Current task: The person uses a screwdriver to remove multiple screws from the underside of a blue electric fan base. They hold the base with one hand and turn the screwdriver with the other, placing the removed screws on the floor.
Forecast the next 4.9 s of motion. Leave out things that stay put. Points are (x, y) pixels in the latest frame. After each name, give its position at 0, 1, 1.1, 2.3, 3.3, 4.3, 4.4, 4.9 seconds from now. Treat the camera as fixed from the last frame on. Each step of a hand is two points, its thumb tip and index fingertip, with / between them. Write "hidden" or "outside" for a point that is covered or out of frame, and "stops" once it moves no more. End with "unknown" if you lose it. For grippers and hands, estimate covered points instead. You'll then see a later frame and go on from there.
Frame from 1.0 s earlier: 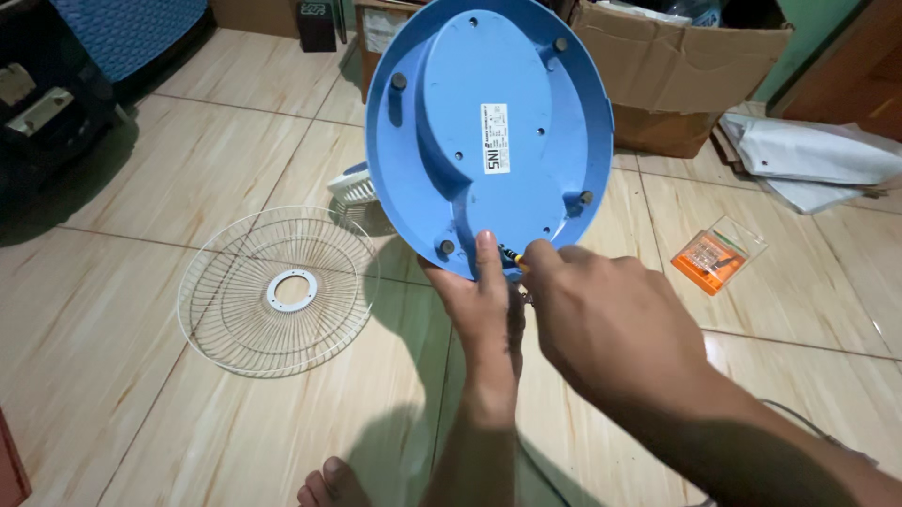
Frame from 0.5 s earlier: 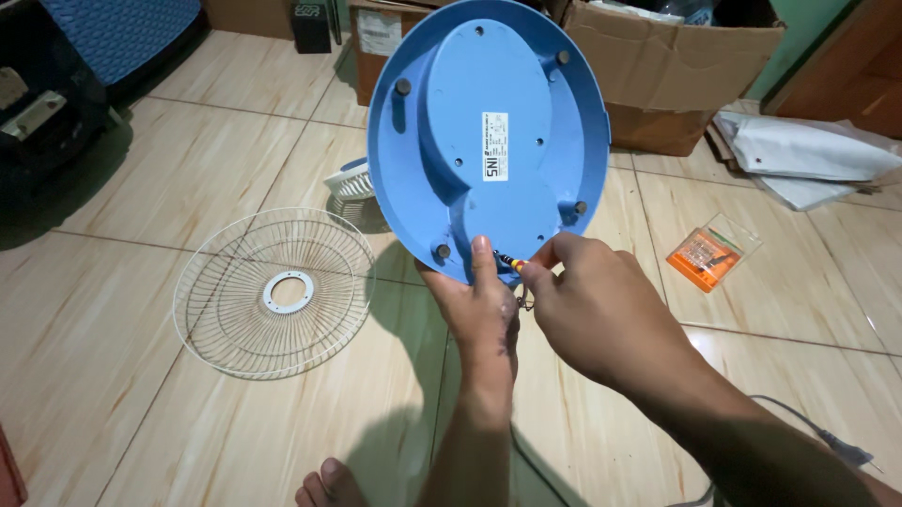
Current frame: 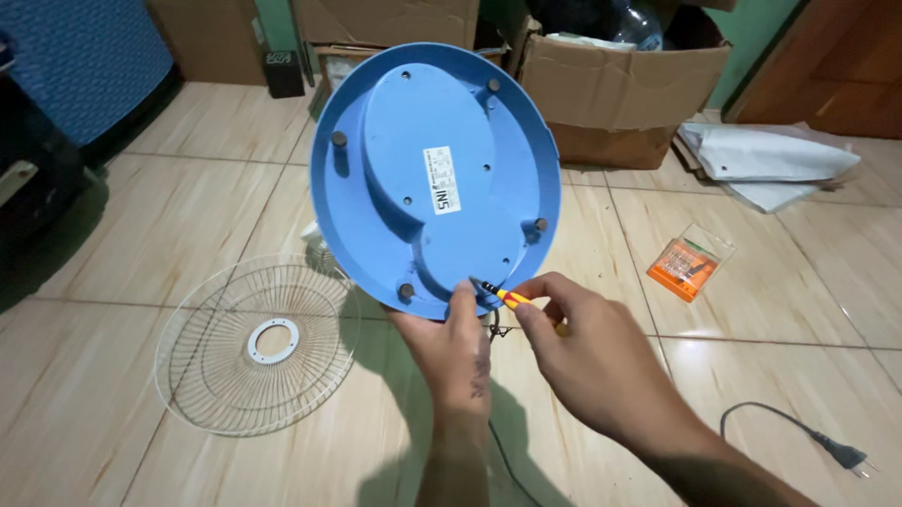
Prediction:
blue electric fan base: (435, 180) (382, 183) (384, 183) (379, 181) (433, 190) (423, 193) stops
yellow and red screwdriver: (519, 301) (614, 320) (613, 323) (606, 351) stops
small metal screw: hidden (593, 269) hidden hidden (493, 289) (480, 290) stops
left hand: (463, 285)/(404, 263) (461, 274)/(408, 249) (457, 277)/(407, 250) (462, 274)/(410, 259) (472, 281)/(437, 253) (463, 287)/(434, 263) stops
right hand: (513, 304)/(519, 295) (590, 342)/(594, 339) (588, 348)/(592, 345) (591, 267)/(592, 259) (502, 293)/(494, 290) (488, 288)/(493, 278) stops

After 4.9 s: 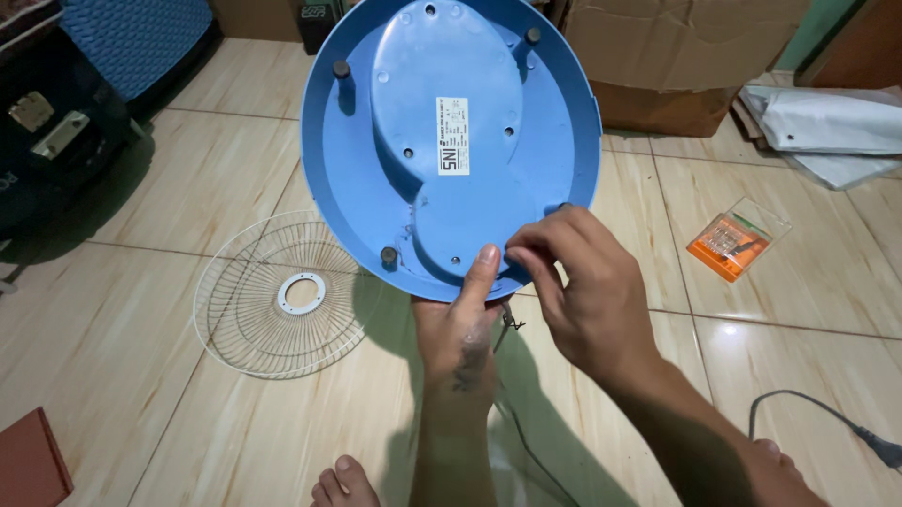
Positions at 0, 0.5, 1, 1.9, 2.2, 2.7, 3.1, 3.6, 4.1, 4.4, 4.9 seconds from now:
blue electric fan base: (451, 141) (450, 141) (445, 140) (445, 139) (441, 140) (428, 141) (429, 141) (441, 141) stops
yellow and red screwdriver: (645, 335) (645, 335) (645, 335) (645, 335) (645, 335) (645, 335) (615, 319) (683, 235) (637, 333) (625, 269) (667, 190)
left hand: (486, 252)/(458, 223) (491, 250)/(458, 218) (495, 245)/(455, 209) (501, 250)/(464, 212) (504, 249)/(457, 212) (500, 246)/(431, 218) (502, 246)/(429, 217) (511, 246)/(445, 210) (503, 244)/(439, 215) (501, 247)/(439, 212) (505, 243)/(448, 205)
right hand: (516, 253)/(517, 243) (517, 256)/(524, 246) (517, 249)/(521, 238) (518, 242)/(523, 233) (543, 263)/(517, 235) (603, 339)/(628, 307) (612, 339)/(620, 333) (681, 265)/(673, 230) (590, 313)/(584, 277) (579, 303)/(576, 267) (589, 309)/(573, 268)

